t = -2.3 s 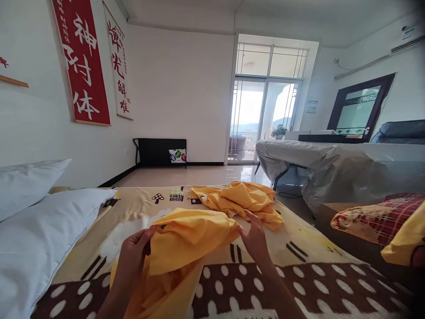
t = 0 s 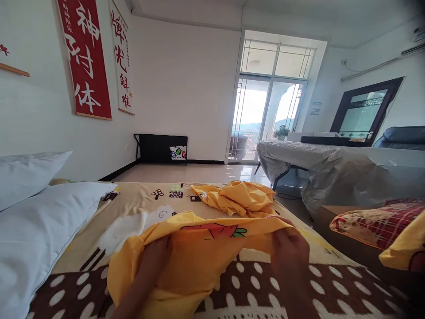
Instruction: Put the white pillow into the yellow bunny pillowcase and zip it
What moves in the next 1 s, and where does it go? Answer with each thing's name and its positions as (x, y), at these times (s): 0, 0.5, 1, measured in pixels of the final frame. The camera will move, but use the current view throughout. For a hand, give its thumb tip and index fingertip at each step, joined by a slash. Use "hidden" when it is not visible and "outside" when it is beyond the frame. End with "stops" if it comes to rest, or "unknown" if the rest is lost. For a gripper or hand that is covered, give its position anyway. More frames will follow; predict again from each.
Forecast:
yellow bunny pillowcase: (193, 257) (179, 255) (168, 253)
left hand: (166, 240)/(170, 236) (133, 234)/(136, 238) unknown
right hand: (271, 222)/(271, 218) (260, 215)/(258, 215) (249, 216)/(246, 221)

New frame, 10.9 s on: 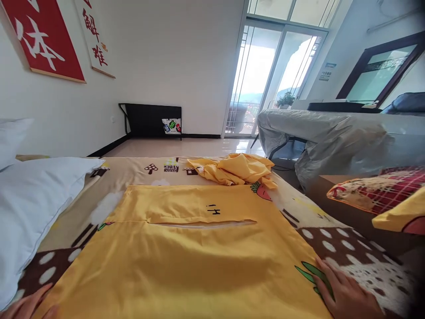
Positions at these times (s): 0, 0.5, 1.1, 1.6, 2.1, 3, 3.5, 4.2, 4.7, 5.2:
yellow bunny pillowcase: (189, 253) (187, 268) (182, 308) (182, 308) (182, 308) (182, 308) (192, 290) (191, 280) stops

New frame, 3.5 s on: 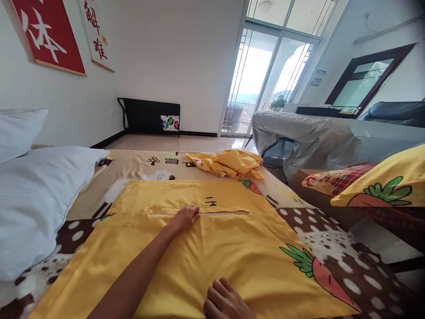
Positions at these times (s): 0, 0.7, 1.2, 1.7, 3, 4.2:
left hand: (198, 215)/(197, 217) (144, 241)/(149, 225) (191, 233)/(197, 219) unknown
right hand: (200, 306)/(208, 313) (244, 235)/(240, 220) (204, 232)/(197, 218) (253, 217)/(250, 209) (202, 190)/(201, 183) (247, 195)/(248, 188)

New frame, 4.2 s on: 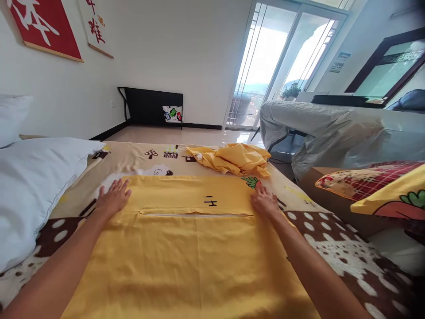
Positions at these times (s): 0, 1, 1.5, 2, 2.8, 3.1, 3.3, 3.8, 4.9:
left hand: (131, 190)/(130, 181) (156, 231)/(165, 216) outside/(142, 312) (128, 282)/(144, 261) (197, 208)/(197, 195) (196, 195)/(192, 186) (195, 189)/(190, 181) (196, 192)/(194, 183) (194, 188)/(194, 190)
right hand: (251, 194)/(252, 187) (227, 236)/(222, 219) unknown

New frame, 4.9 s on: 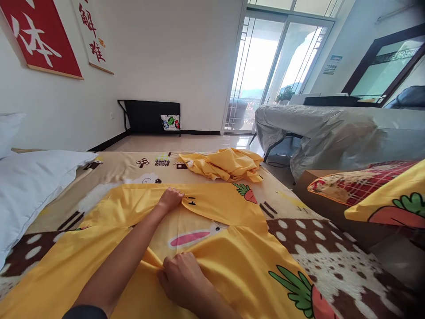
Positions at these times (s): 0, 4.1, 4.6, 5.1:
yellow bunny pillowcase: (178, 255) (150, 264) stops
white pillow: (28, 193) hidden (241, 64) (304, 111)

